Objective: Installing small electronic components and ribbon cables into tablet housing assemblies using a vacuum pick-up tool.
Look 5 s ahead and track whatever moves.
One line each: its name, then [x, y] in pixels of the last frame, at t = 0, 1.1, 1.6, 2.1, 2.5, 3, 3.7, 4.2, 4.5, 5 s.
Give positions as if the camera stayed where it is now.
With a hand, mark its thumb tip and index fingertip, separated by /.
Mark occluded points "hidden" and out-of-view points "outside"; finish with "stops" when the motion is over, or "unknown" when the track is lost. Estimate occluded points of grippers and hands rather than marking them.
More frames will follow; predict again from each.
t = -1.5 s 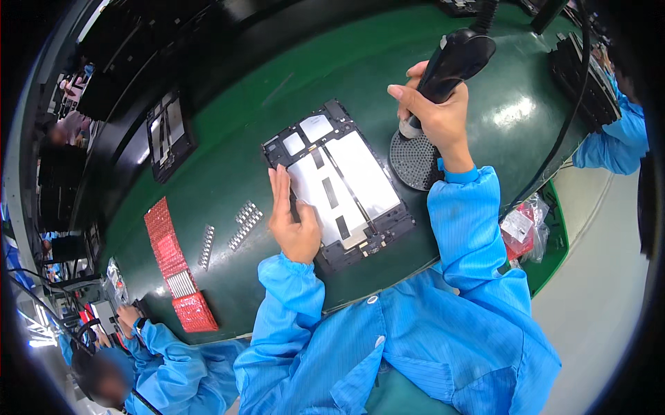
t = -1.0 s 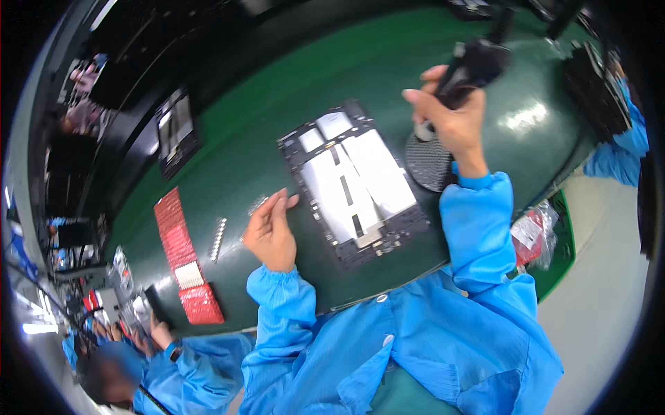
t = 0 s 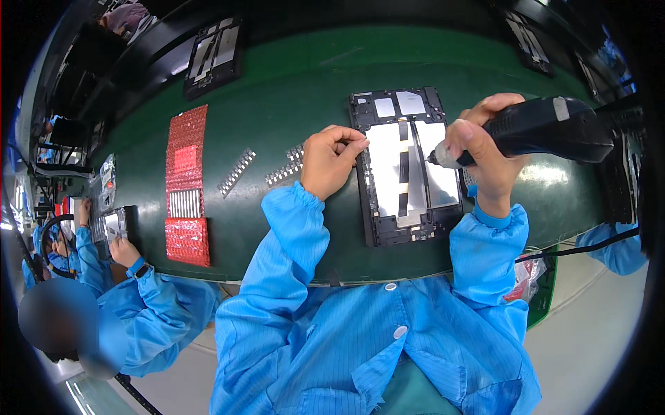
black corded electric screwdriver: [525, 131] [407, 79] [430, 84] [555, 131] [538, 116] [537, 116] [468, 91] [423, 73] [419, 76] [419, 87]
left hand: [364, 143]/[361, 139] [367, 144]/[360, 141] [368, 143]/[354, 130] [367, 158]/[349, 131] [352, 143]/[349, 126] [352, 141]/[344, 116] [377, 80]/[373, 75] [383, 81]/[381, 79] stops
right hand: [458, 125]/[485, 98] [340, 112]/[355, 85] [357, 108]/[374, 82] [516, 115]/[529, 111] [497, 107]/[511, 103] [493, 107]/[505, 105] [395, 108]/[415, 82] [355, 103]/[372, 78] [349, 108]/[367, 83] [340, 122]/[355, 98]

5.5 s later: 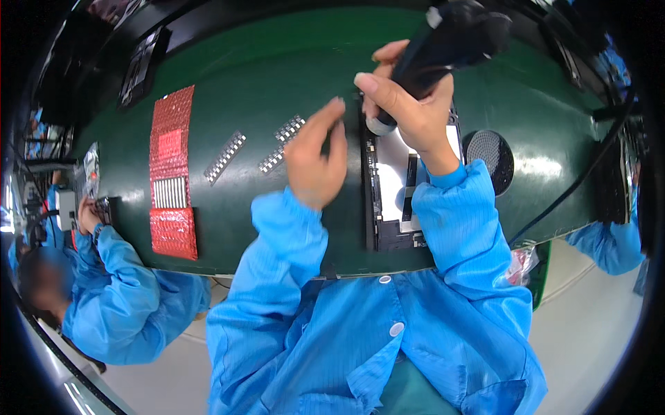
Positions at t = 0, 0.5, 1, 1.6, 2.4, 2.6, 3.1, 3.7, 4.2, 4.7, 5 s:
black corded electric screwdriver: [434, 57] [530, 95] [485, 120] [490, 129] [486, 122] [484, 127] [462, 113] [449, 117] [569, 142] [551, 125] [549, 123]
black tablet housing with silver panels: [409, 174] [370, 84] [295, 11] [200, 39] stops
black tablet housing with silver panels: outside outside outside outside outside outside outside outside [416, 101] [405, 133] [403, 133]
clear strip of small metal clips: [281, 147] [281, 147] [281, 147] [298, 147] [296, 140] hidden hidden hidden [270, 149] stops
left hand: [347, 130]/[347, 111] [384, 167]/[393, 140] [300, 51]/[283, 30] [292, 154]/[277, 140] [299, 131]/[293, 131] [324, 107]/[330, 100] [381, 57]/[392, 33] [386, 18]/outside [362, 175]/[381, 140] [395, 216]/[391, 185] [385, 195]/[389, 172]
right hand: [365, 78]/[376, 56] [566, 127]/[478, 54] [498, 136]/[451, 96] [494, 145]/[454, 99] [491, 138]/[448, 97] [484, 139]/[449, 104] [470, 142]/[443, 120] [432, 147]/[445, 119] [521, 127]/[532, 119] [512, 110]/[522, 105] [506, 108]/[517, 104]

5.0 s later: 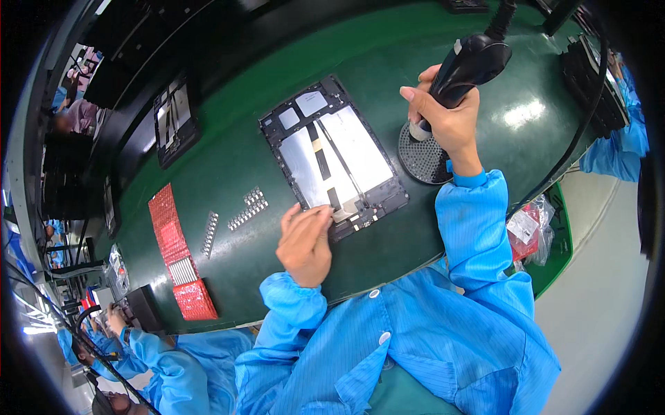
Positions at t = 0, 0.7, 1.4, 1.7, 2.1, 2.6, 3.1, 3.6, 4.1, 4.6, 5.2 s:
black corded electric screwdriver: [462, 76] [464, 86] [470, 88] [458, 85] [277, 79] [263, 87] [258, 92] [267, 99] [485, 82] [461, 81] [466, 84]
clear strip of small metal clips: [248, 210] [248, 210] [248, 210] hidden hidden hidden hidden hidden [256, 205] [254, 210] [270, 202]
left hand: [335, 224]/[326, 205] [287, 167]/[285, 163] [285, 156]/[274, 153] [291, 155]/[281, 152] [293, 154]/[289, 156] [292, 157]/[290, 155] [294, 156]/[292, 158] [292, 155]/[291, 158] [251, 222]/[236, 214] [248, 233]/[233, 222] [271, 205]/[258, 191]
right hand: [406, 91]/[418, 78] [405, 95]/[423, 74] [413, 95]/[429, 72] [393, 96]/[411, 70] [240, 132]/[246, 108] [234, 133]/[240, 115] [232, 139]/[238, 120] [236, 139]/[239, 120] [425, 93]/[444, 75] [400, 98]/[416, 84] [403, 95]/[420, 77]

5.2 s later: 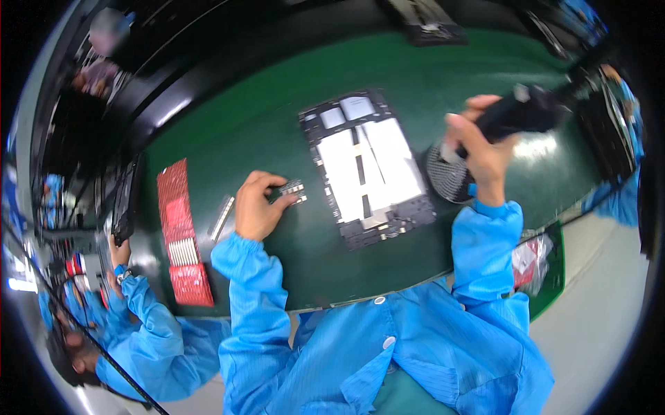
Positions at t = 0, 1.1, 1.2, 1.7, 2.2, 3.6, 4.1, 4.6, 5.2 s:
black corded electric screwdriver: [506, 117] [314, 68] [313, 68] [301, 72] [413, 80] [378, 161] [373, 163] [373, 162] [462, 129]
black tablet housing with silver panels: [428, 21] [428, 21] [428, 21] [428, 21] [428, 21] [428, 21] [394, 9] [379, 59] [349, 178]
clear strip of small metal clips: [290, 194] [282, 170] [285, 173] [281, 175] [267, 191] stops
left hand: [292, 198]/[280, 180] [289, 174]/[286, 171] [285, 172]/[281, 168] [272, 170]/[272, 163] [346, 215]/[338, 189] [326, 62]/[334, 51] [336, 52]/[343, 25] [322, 116]/[328, 88] [350, 257]/[350, 235]
right hand: [449, 116]/[466, 102] [272, 109]/[283, 91] [272, 109]/[283, 92] [264, 115]/[274, 103] [341, 105]/[356, 79] [365, 194]/[371, 166] [372, 194]/[371, 160] [369, 195]/[376, 166] [416, 155]/[427, 122]

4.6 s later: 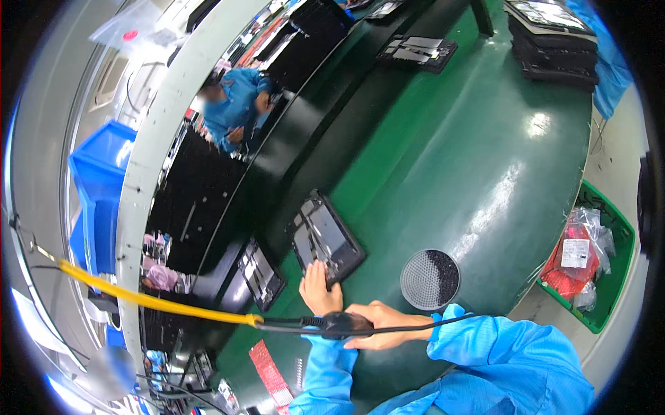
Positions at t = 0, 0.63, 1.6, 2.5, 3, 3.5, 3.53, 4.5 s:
black corded electric screwdriver: [343, 326] [389, 268] [416, 240] [405, 236] [409, 263] [304, 319] [300, 318] [290, 306]
black tablet housing with silver panels: [325, 240] [359, 323] [371, 317] stops
left hand: [330, 282]/[320, 264] [390, 370]/[378, 358] [369, 352]/[358, 338] [350, 355]/[346, 350] [332, 343]/[333, 338] [341, 319]/[341, 317] stops
right hand: [347, 347]/[347, 326] [374, 301]/[370, 273] [380, 265]/[391, 248] [372, 265]/[382, 247] [384, 267]/[389, 242] [301, 331]/[293, 310] [298, 332]/[289, 311] [293, 330]/[284, 318]

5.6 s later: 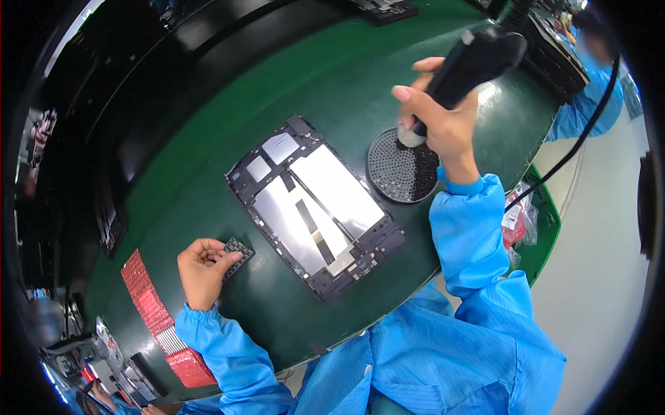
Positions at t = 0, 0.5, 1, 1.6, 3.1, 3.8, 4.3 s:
black corded electric screwdriver: [465, 73] [448, 69] [467, 77] [209, 132] hidden [215, 129] [213, 129]
clear strip of small metal clips: [237, 256] [231, 246] [225, 236] [219, 236] [243, 231] [226, 237] [222, 237]
left hand: [236, 255]/[224, 246] [228, 248]/[222, 249] [244, 245]/[237, 241] [240, 241]/[237, 236] [264, 247]/[258, 239] [229, 240]/[225, 233] [221, 241]/[216, 232]
right hand: [399, 90]/[413, 69] [385, 93]/[403, 78] [384, 88]/[403, 50] [186, 203]/[185, 174] unknown

